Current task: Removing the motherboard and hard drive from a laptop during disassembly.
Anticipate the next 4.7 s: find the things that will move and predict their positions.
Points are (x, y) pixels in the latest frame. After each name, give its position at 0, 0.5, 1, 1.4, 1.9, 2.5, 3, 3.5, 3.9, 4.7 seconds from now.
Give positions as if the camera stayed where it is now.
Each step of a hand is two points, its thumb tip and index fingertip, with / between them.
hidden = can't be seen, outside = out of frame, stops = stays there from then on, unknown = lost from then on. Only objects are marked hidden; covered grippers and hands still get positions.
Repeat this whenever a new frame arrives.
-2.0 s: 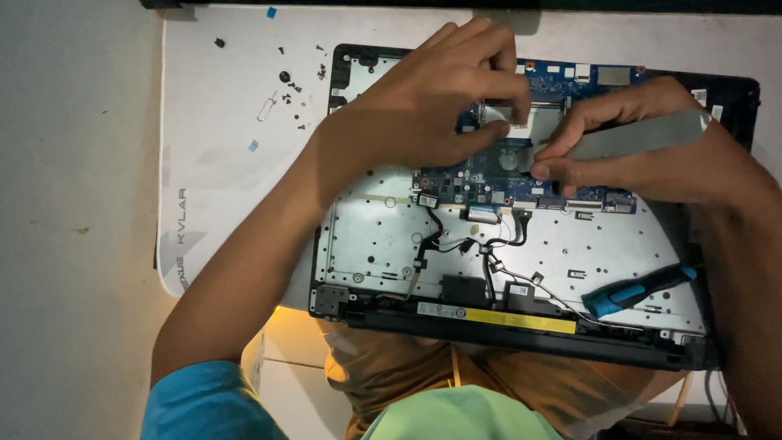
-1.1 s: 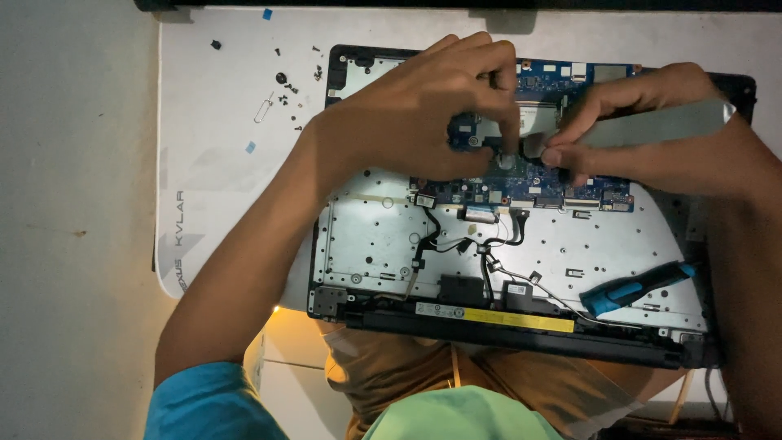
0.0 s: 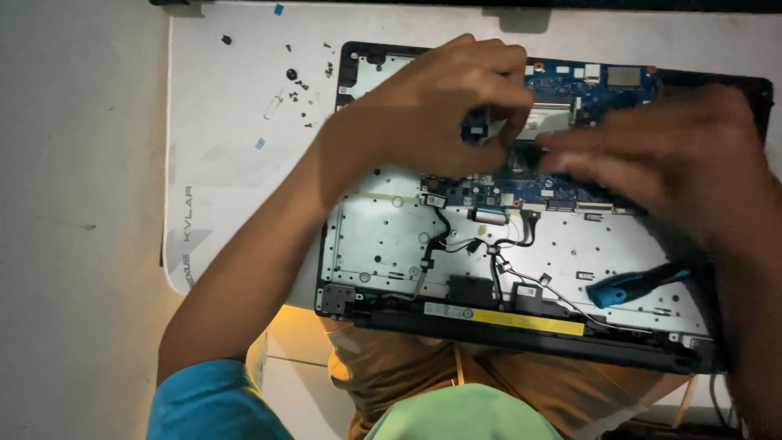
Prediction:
flat metal pry tool: (599, 197) (559, 249) (553, 250) (539, 248) hidden hidden (644, 87) (638, 53) (496, 105) (489, 131)
left hand: (497, 142)/(495, 137) (498, 148)/(497, 147) (495, 146)/(497, 146) (487, 143)/(494, 145) (509, 156)/(515, 140) (513, 144)/(516, 139) (490, 146)/(497, 120) (485, 142)/(491, 125) (483, 147)/(499, 96) (481, 141)/(495, 108)
right hand: (565, 176)/(560, 150) (580, 236)/(545, 211) (574, 239)/(538, 209) (566, 224)/(534, 206) (602, 179)/(604, 159) (601, 146)/(601, 125) (558, 143)/(549, 130) (565, 134)/(565, 149) (532, 138)/(528, 142) (526, 145)/(514, 146)

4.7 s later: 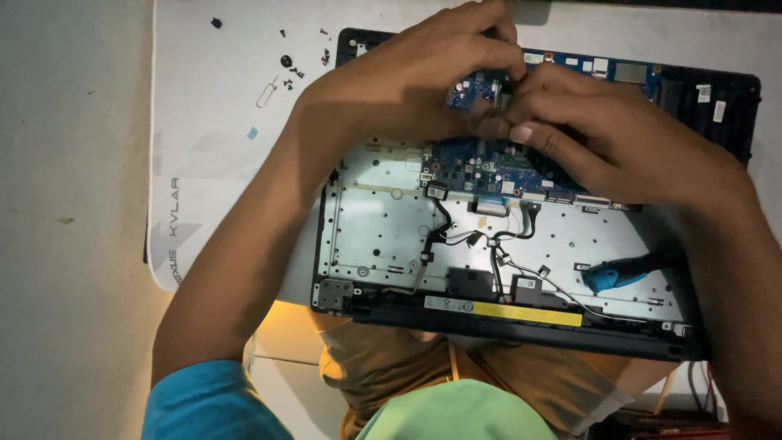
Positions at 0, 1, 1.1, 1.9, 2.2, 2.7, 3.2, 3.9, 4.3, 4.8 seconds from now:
flat metal pry tool: (491, 122) hidden hidden (506, 122) (503, 125) (491, 136) (504, 127) (501, 130) (502, 132) (555, 71)
left hand: (482, 133)/(498, 99) (506, 147)/(521, 77) (512, 147)/(515, 91) (496, 100)/(516, 88) (494, 101)/(512, 90) (497, 105)/(508, 94) (494, 105)/(516, 91) (499, 101)/(515, 92) (497, 102)/(510, 93) (512, 109)/(526, 94)
right hand: (528, 137)/(515, 137) (572, 100)/(561, 107) (592, 87)/(579, 96) (532, 137)/(513, 126) (530, 142)/(511, 130) (535, 143)/(499, 137) (531, 139)/(514, 132) (533, 144)/(513, 136) (534, 143)/(515, 138) (561, 101)/(558, 106)

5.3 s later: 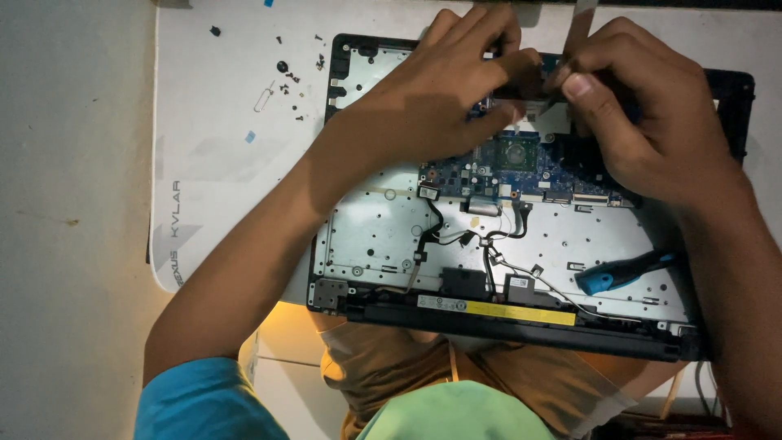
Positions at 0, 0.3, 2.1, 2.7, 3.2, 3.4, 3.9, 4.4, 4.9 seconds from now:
blue laptop motherboard: (530, 137) (530, 137) outside (686, 2) (587, 121) (538, 180) (547, 169) (529, 173) (529, 178)
flat metal pry tool: (573, 46) (576, 43) hidden hidden hidden (678, 11) (673, 4) (531, 93) (526, 111)
left hand: (506, 105)/(526, 73) (504, 68)/(512, 61) (525, 96)/(517, 84) (520, 95)/(504, 86) (508, 18)/(542, 0) (480, 77)/(527, 11) (492, 80)/(534, 68) (485, 130)/(500, 89) (489, 133)/(501, 97)
right hand: (573, 81)/(567, 86) (589, 73)/(587, 85) outside outside unknown

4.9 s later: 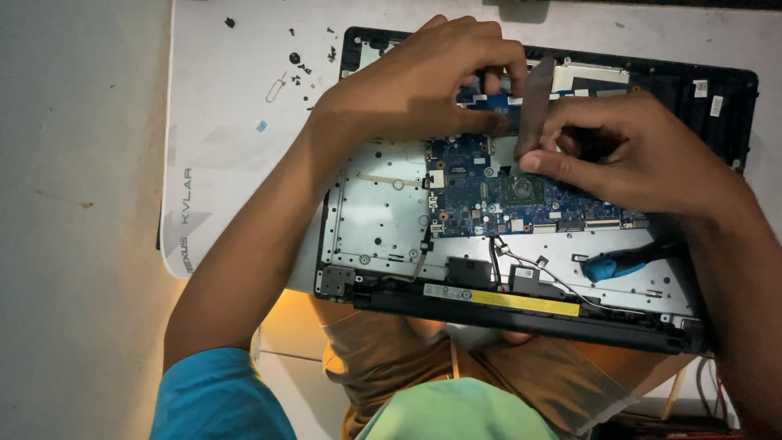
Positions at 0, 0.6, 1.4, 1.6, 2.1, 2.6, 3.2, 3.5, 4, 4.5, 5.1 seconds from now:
flat metal pry tool: (533, 110) (524, 124) (572, 80) (532, 103) (512, 120) (499, 138) (483, 133) (502, 112) (524, 107) (524, 109) (496, 160)
left hand: (497, 132)/(509, 96) (493, 132)/(504, 103) (486, 179)/(512, 85) (478, 177)/(514, 93) (481, 179)/(503, 103) (479, 172)/(508, 93) (474, 177)/(506, 93) (481, 180)/(508, 95) (485, 179)/(514, 83) (483, 178)/(515, 81) (481, 165)/(514, 88)
right hand: (532, 173)/(555, 171) (533, 180)/(550, 172) (566, 149)/(577, 140) (534, 166)/(553, 170) (529, 172)/(538, 167) (528, 178)/(527, 173) (535, 152)/(523, 158) (530, 168)/(528, 159) (538, 177)/(536, 164) (534, 175)/(537, 168) (536, 180)/(526, 183)

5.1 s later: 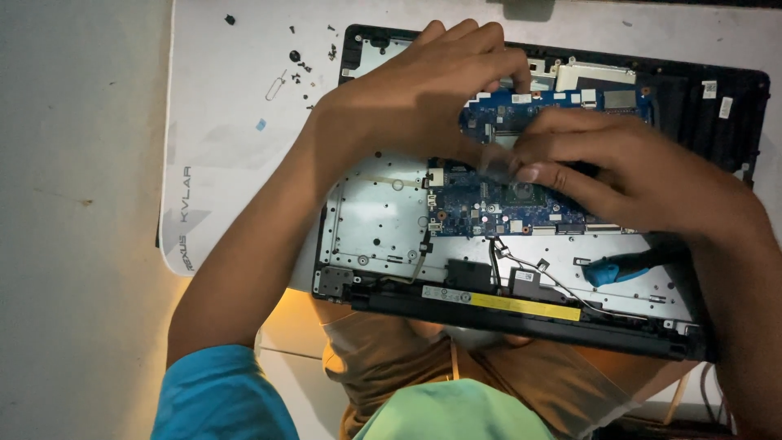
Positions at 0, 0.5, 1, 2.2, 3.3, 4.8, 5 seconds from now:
flat metal pry tool: (497, 161) (485, 178) (503, 185) (541, 106) stops
left hand: (482, 166)/(516, 88) (469, 169)/(513, 90) (480, 183)/(513, 91) stops
right hand: (537, 182)/(528, 184) (539, 183)/(521, 187) (541, 189)/(517, 189) (555, 178)/(557, 162) (556, 182)/(563, 172) (546, 183)/(559, 177) (542, 178)/(546, 169)

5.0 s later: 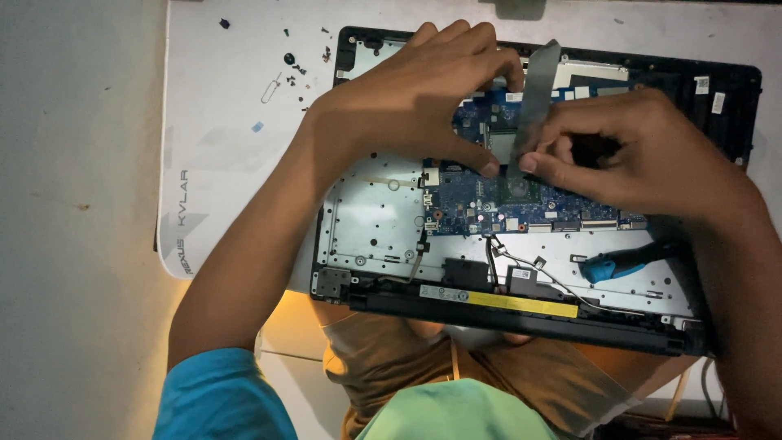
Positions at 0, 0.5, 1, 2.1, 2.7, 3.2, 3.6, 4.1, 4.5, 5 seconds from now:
blue laptop motherboard: (525, 176) (523, 176) (528, 177) (530, 192) (538, 166) (550, 165) (551, 160) (557, 162) (564, 164) (551, 165)
flat metal pry tool: (535, 105) (531, 104) (526, 112) (481, 182) (591, 63) (639, 35) (636, 30) (608, 24) (602, 27) outside
left hand: (477, 180)/(506, 88) (477, 181)/(506, 87) (475, 179)/(506, 91) (469, 170)/(508, 92) (485, 179)/(508, 88) (542, 135)/(538, 75) (551, 174)/(537, 74) (530, 187)/(539, 83) (538, 122)/(543, 82) (528, 26)/(496, 40)
right hand: (537, 174)/(541, 166) (537, 174)/(538, 165) (532, 174)/(539, 171) (530, 184)/(512, 182) (597, 127)/(592, 111) (654, 67)/(662, 44) (648, 65)/(660, 42) (631, 81)/(632, 58) (632, 91)/(629, 66) (702, 23)/(683, 14)

